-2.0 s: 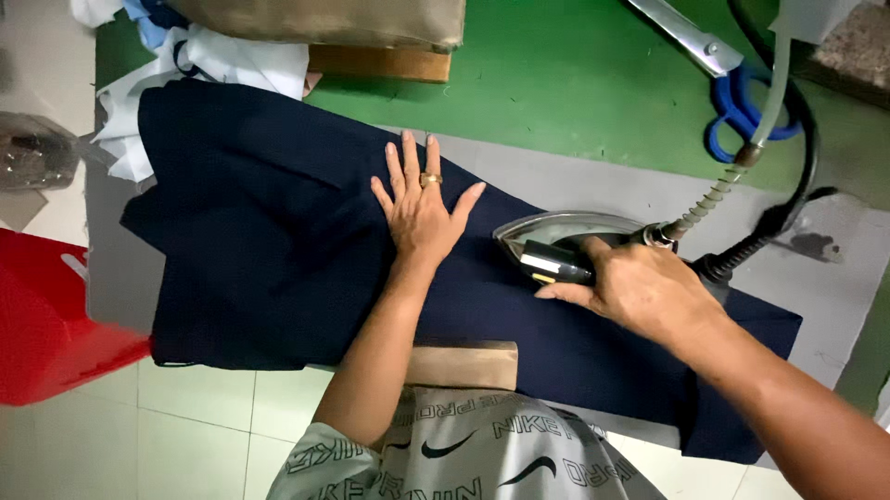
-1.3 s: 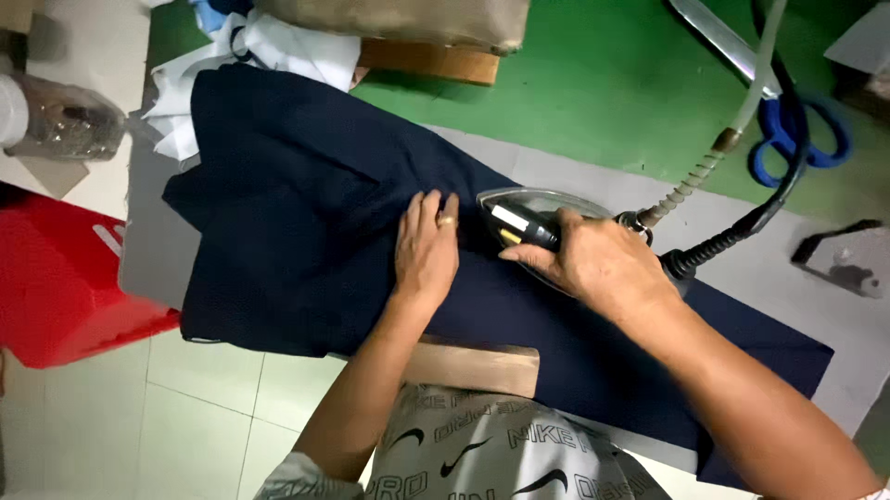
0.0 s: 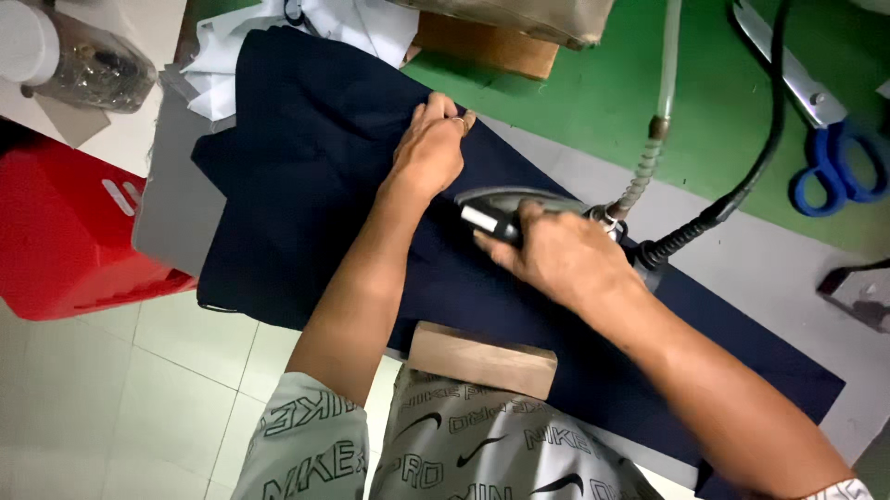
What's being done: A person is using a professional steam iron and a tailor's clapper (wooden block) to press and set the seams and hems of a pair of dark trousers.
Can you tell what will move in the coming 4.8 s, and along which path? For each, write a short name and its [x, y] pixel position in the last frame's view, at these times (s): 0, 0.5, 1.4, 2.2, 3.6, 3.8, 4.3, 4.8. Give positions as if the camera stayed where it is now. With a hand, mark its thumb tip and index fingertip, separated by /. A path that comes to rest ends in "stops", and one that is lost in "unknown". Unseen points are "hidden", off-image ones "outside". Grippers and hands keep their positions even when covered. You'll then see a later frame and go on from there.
black and silver steam iron: [552, 236] [521, 193] [481, 218] [565, 221] [590, 237] [647, 282] [663, 294] [679, 303]
wooden tailor's clapper block: [483, 361] [483, 361] [483, 361] [483, 361] [483, 361] [483, 361] [478, 359] [511, 213]
left hand: [463, 130]/[467, 127] [443, 235]/[437, 201] [416, 176]/[429, 139] [463, 153]/[476, 125] [460, 151]/[473, 131] [459, 148]/[475, 130] [509, 401]/[515, 364] [556, 243]/[528, 173]
right hand: [481, 242]/[528, 228] [473, 158]/[525, 162] [463, 141]/[491, 174] [527, 172]/[561, 184] [548, 199]/[583, 214] [601, 255]/[645, 269] [612, 299]/[658, 286] [618, 295]/[656, 279]

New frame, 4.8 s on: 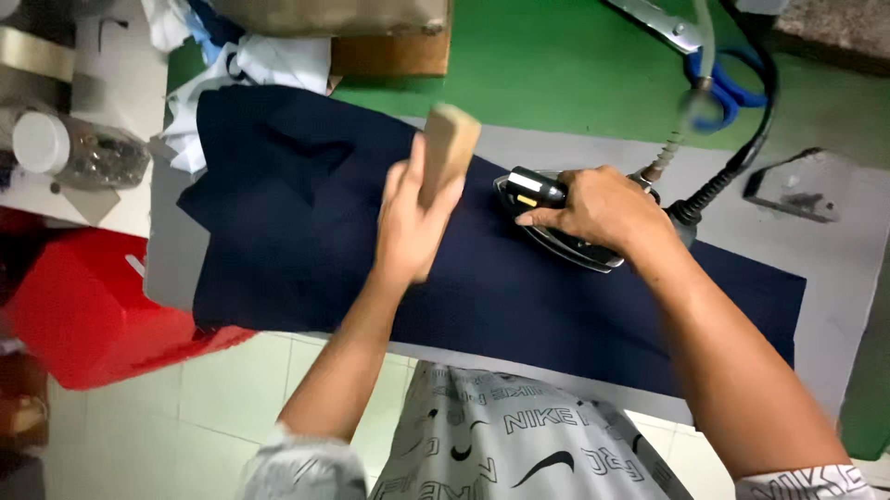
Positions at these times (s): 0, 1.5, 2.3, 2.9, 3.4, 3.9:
black and silver steam iron: [578, 218] [679, 223] [686, 213] [810, 181] [842, 149] [875, 116]
wooden tailor's clapper block: [439, 187] [498, 183] [508, 178] [584, 210] [651, 217] [640, 216]
left hand: [462, 192]/[423, 140] [510, 223]/[547, 194] [526, 221]/[555, 184] [594, 252]/[631, 216] [661, 264]/[695, 225] [644, 261]/[680, 222]
right hand: [520, 222]/[561, 206] [640, 232]/[657, 222] [656, 199]/[677, 189] [773, 142]/[815, 148] unknown

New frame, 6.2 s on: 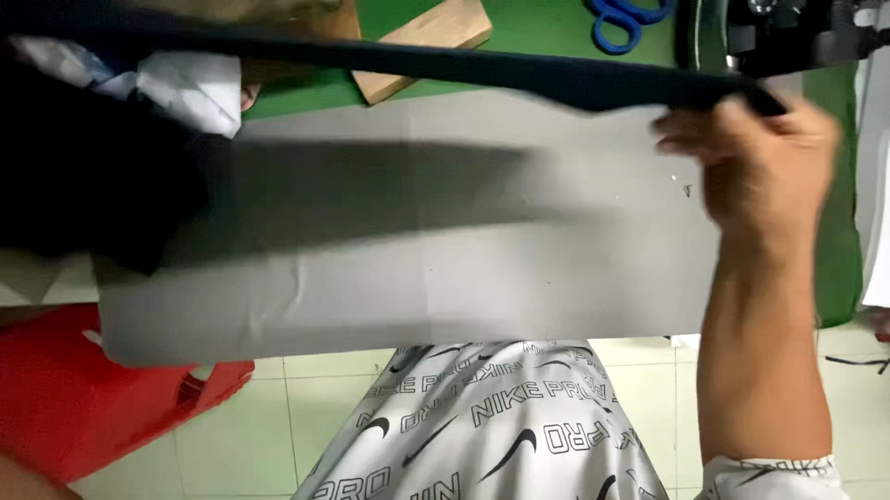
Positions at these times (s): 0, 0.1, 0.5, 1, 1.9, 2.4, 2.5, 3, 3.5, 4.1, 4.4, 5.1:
dark navy trousers: [375, 58] [370, 69] [375, 193] [381, 202] [364, 202] [364, 202] [364, 202] [364, 202] [364, 202] [364, 202] [363, 205] [381, 204]
right hand: [710, 101]/[700, 107] [843, 102]/[804, 87] [685, 238]/[691, 231] [697, 234]/[701, 255] [491, 132]/[521, 84] [532, 118]/[566, 84] [450, 165]/[454, 127] [512, 117]/[555, 81] [621, 245]/[661, 200] [697, 238]/[710, 221] [674, 261]/[665, 243] [700, 248]/[702, 225]

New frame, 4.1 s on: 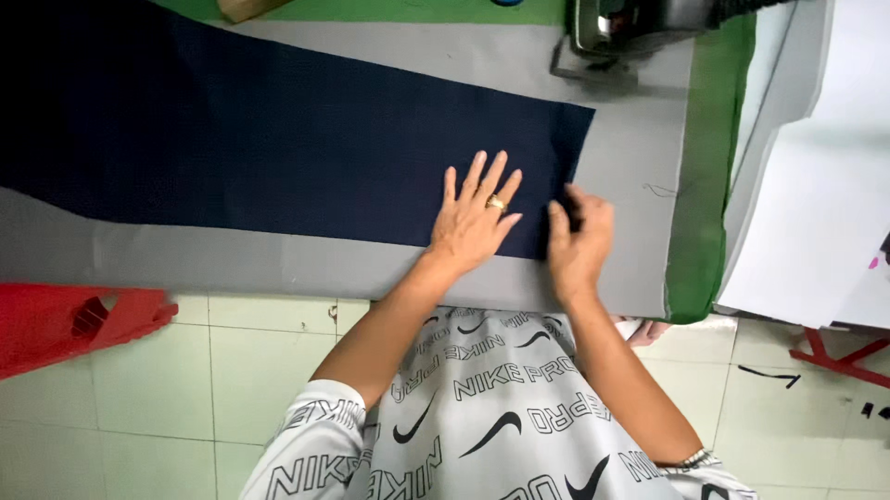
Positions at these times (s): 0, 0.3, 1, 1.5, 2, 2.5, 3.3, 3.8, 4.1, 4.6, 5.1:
black and silver steam iron: [640, 17] [640, 17] [640, 17] [640, 17] [640, 17] [640, 17] [640, 17] [640, 17] [569, 96] [440, 241] [283, 247]
left hand: [520, 218]/[521, 173] [514, 222]/[522, 180] [519, 229]/[530, 199] [513, 233]/[516, 211] [510, 222]/[517, 181] [208, 164]/[170, 132] [348, 196]/[331, 146] [507, 265]/[511, 215] [501, 285]/[502, 245] [319, 228]/[285, 187] [205, 214]/[168, 177]
right hand: [552, 205]/[566, 187] [526, 226]/[516, 205] [557, 217]/[561, 193] [513, 235]/[515, 201] [533, 201]/[547, 168] [489, 216]/[516, 166] [470, 218]/[491, 162] unknown

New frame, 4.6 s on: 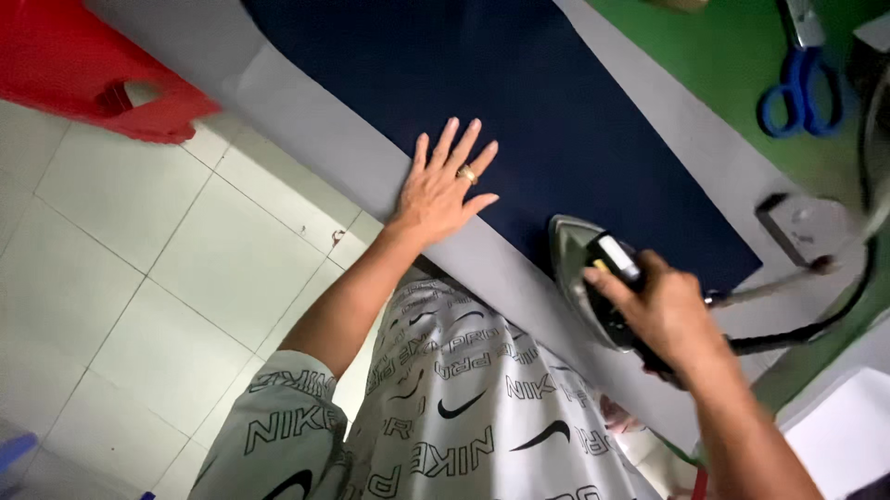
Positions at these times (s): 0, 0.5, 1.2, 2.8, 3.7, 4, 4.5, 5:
black and silver steam iron: [623, 294] [496, 209] [330, 89] [605, 316] [634, 331] [695, 381] [654, 294] [529, 141]
wooden tailor's clapper block: [681, 4] [681, 4] [681, 4] [662, 38] [499, 228] [559, 279] [458, 171] [384, 120]
left hand: [497, 198]/[497, 143] [407, 114]/[403, 58] [244, 45]/outside [583, 44]/[613, 26] [479, 238]/[518, 207] [539, 290]/[581, 261] [443, 189]/[469, 143] [374, 134]/[383, 77]
right hand: [599, 276]/[631, 276] [454, 178]/[500, 193] [266, 74]/[332, 79] [572, 334]/[594, 306] [609, 359]/[622, 342] [681, 389]/[690, 370] [619, 287]/[649, 282] [482, 137]/[503, 138]

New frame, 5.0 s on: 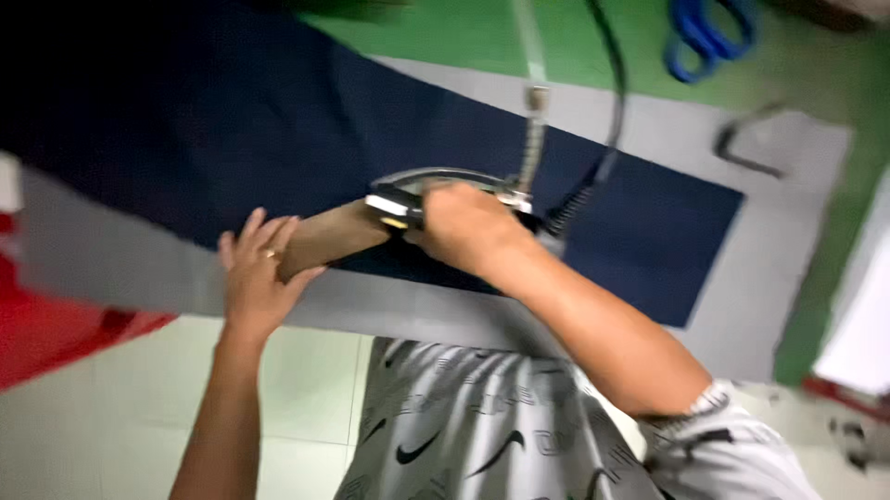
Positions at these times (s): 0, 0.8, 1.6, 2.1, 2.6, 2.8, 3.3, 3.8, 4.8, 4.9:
black and silver steam iron: [459, 206] [758, 301] [878, 188] [876, 170] [875, 150] stops
wooden tailor's clapper block: [323, 239] [660, 313] [741, 269] [671, 279] [595, 285] [708, 334] [624, 169] [581, 118] stops
dark navy trousers: [334, 146] [334, 146] [334, 146] [334, 146] [334, 146] [334, 146] [467, 184] [430, 186] [445, 236] [451, 239]
left hand: [321, 266]/[298, 215] [593, 314]/[627, 275] [672, 271]/[704, 224] [610, 273]/[610, 243] [526, 273]/[542, 244] [631, 318]/[672, 287] [582, 175]/[609, 129] [259, 243]/[241, 254] [334, 328]/[316, 348] [339, 330]/[319, 348]
right hand: [415, 231]/[435, 213] [751, 284]/[761, 286] outside unknown

